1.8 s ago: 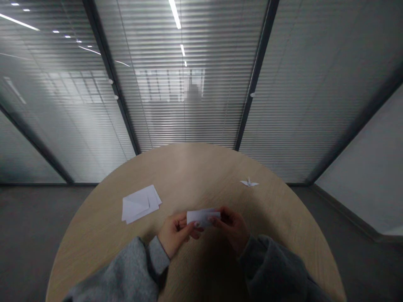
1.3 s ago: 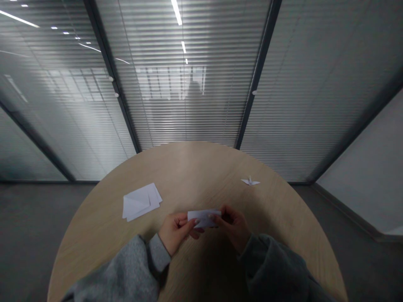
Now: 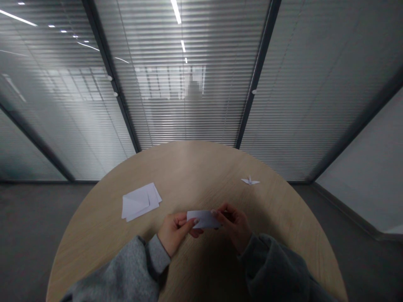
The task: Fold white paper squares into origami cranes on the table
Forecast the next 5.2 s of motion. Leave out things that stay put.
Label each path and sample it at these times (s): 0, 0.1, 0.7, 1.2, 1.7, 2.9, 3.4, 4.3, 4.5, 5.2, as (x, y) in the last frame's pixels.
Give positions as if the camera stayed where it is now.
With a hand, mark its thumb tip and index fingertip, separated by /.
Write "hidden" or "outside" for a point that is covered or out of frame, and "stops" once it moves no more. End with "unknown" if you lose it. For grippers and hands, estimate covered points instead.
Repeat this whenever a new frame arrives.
white folded paper square: (204, 219) (204, 219) (203, 218) (204, 218) (203, 217) (201, 214) (198, 212) (203, 207) (202, 206) (205, 213)
left hand: (201, 218)/(204, 222) (201, 218)/(204, 222) (202, 218)/(205, 223) (202, 218)/(203, 223) (204, 224)/(203, 225) (201, 220)/(200, 222) (200, 219)/(199, 222) (196, 213)/(193, 218) (197, 213)/(194, 218) (202, 220)/(201, 221)
right hand: (212, 211)/(217, 218) (212, 211)/(218, 218) (203, 224)/(202, 224) (203, 223)/(203, 224) (202, 224)/(204, 227) (203, 220)/(205, 224) (204, 217)/(208, 225) (208, 212)/(212, 222) (207, 214)/(208, 218) (203, 221)/(207, 225)

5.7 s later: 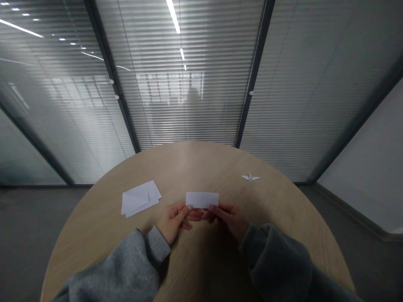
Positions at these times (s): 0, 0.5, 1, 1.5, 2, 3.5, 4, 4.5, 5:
white folded paper square: (202, 200) (201, 197) (203, 203) (201, 210) (202, 211) (204, 209) (203, 207) stops
left hand: (196, 204)/(200, 210) (192, 199)/(198, 206) (195, 201)/(199, 209) (190, 198)/(191, 212) (191, 199)/(192, 212) (199, 209)/(200, 213) (197, 205)/(199, 207) stops
right hand: (208, 203)/(204, 214) (210, 200)/(204, 210) (216, 195)/(206, 206) (210, 205)/(203, 210) (210, 203)/(203, 209) (209, 203)/(212, 210) (211, 202)/(207, 203) (213, 201)/(207, 201) (206, 221)/(204, 211)

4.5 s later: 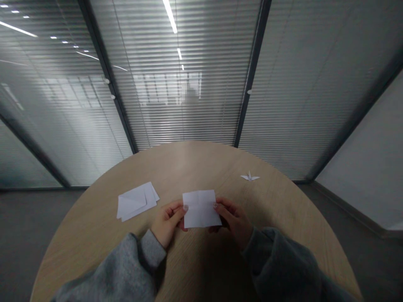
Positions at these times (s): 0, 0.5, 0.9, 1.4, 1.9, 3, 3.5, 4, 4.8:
white folded paper square: (201, 209) (201, 209) (208, 207) (208, 211) (208, 212) (210, 215) (207, 216) (203, 209) (203, 209)
left hand: (192, 207)/(195, 208) (193, 208)/(197, 209) (195, 212)/(202, 225) (203, 218)/(202, 228) (204, 219)/(203, 227) (208, 224)/(208, 231) (209, 224)/(207, 231) (205, 218)/(203, 225) (206, 217)/(203, 224)
right hand: (212, 204)/(206, 204) (205, 225)/(203, 215) (209, 210)/(211, 207) (207, 211)/(214, 195) (210, 207)/(210, 212) (208, 210)/(211, 213) (207, 211)/(207, 215) (203, 216)/(204, 218) (204, 214)/(205, 221)

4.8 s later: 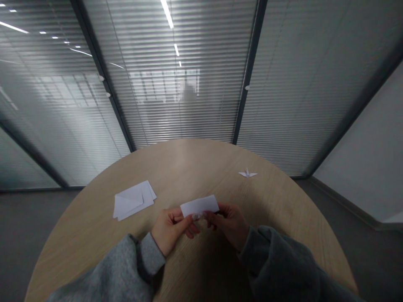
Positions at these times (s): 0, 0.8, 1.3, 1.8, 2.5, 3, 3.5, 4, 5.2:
white folded paper square: (200, 206) (196, 203) (193, 207) (196, 204) (200, 199) (199, 197) (199, 198) (198, 203) (197, 212)
left hand: (202, 215)/(200, 221) (197, 210)/(195, 218) (201, 215)/(195, 227) (199, 213)/(197, 224) (196, 210)/(196, 220) (193, 207)/(196, 214) (192, 206)/(195, 211) (195, 211)/(197, 209) (193, 211)/(195, 212)
right hand: (200, 212)/(202, 218) (205, 205)/(205, 221) (203, 208)/(203, 225) (205, 204)/(208, 225) (208, 200)/(212, 219) (209, 199)/(210, 218) (208, 199)/(209, 212) (204, 206)/(202, 211) (207, 212)/(202, 212)

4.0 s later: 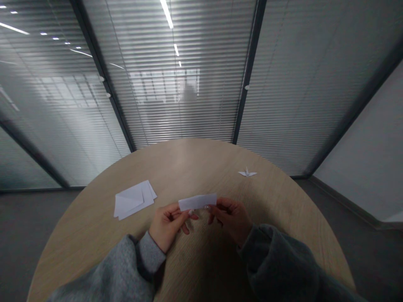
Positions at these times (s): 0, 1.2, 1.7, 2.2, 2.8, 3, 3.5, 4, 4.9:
white folded paper square: (198, 202) (197, 211) (197, 213) (198, 216) stops
left hand: (195, 210)/(196, 208) (192, 209)/(195, 211) (186, 216)/(191, 221) (188, 219)/(195, 218) (188, 220)/(193, 221) (188, 222)/(192, 223) (185, 224)/(193, 223) (199, 233)/(196, 220) (195, 220)/(201, 229)
right hand: (203, 205)/(201, 210) (207, 211)/(201, 211) (208, 211)/(204, 215) (205, 215)/(202, 217) (204, 216)/(201, 218) (203, 216)/(201, 219) (202, 218)/(201, 219) (203, 214)/(203, 217) (202, 212)/(204, 213)

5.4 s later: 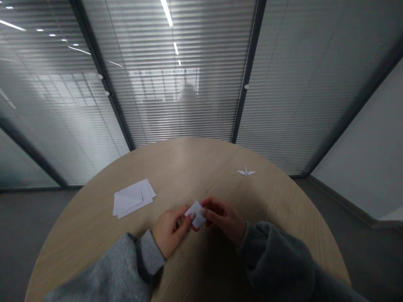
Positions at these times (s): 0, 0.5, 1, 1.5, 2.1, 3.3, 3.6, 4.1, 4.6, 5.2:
white folded paper square: (196, 215) (198, 208) (199, 210) (200, 211) (201, 211) (200, 212) (201, 213) (201, 211) stops
left hand: (194, 214)/(194, 226) (203, 221)/(200, 224) (201, 221)/(197, 229) (200, 219)/(199, 225) (201, 219)/(198, 228) (201, 220)/(198, 229) (202, 219)/(198, 228) (200, 217)/(197, 224) stops
right hand: (201, 210)/(199, 209) (203, 204)/(202, 208) (199, 212)/(199, 213) (199, 210)/(202, 214) (198, 212)/(201, 216) (201, 209)/(205, 214) (201, 209)/(205, 212) (204, 205)/(208, 210) (199, 211)/(201, 214) (198, 212)/(197, 212)

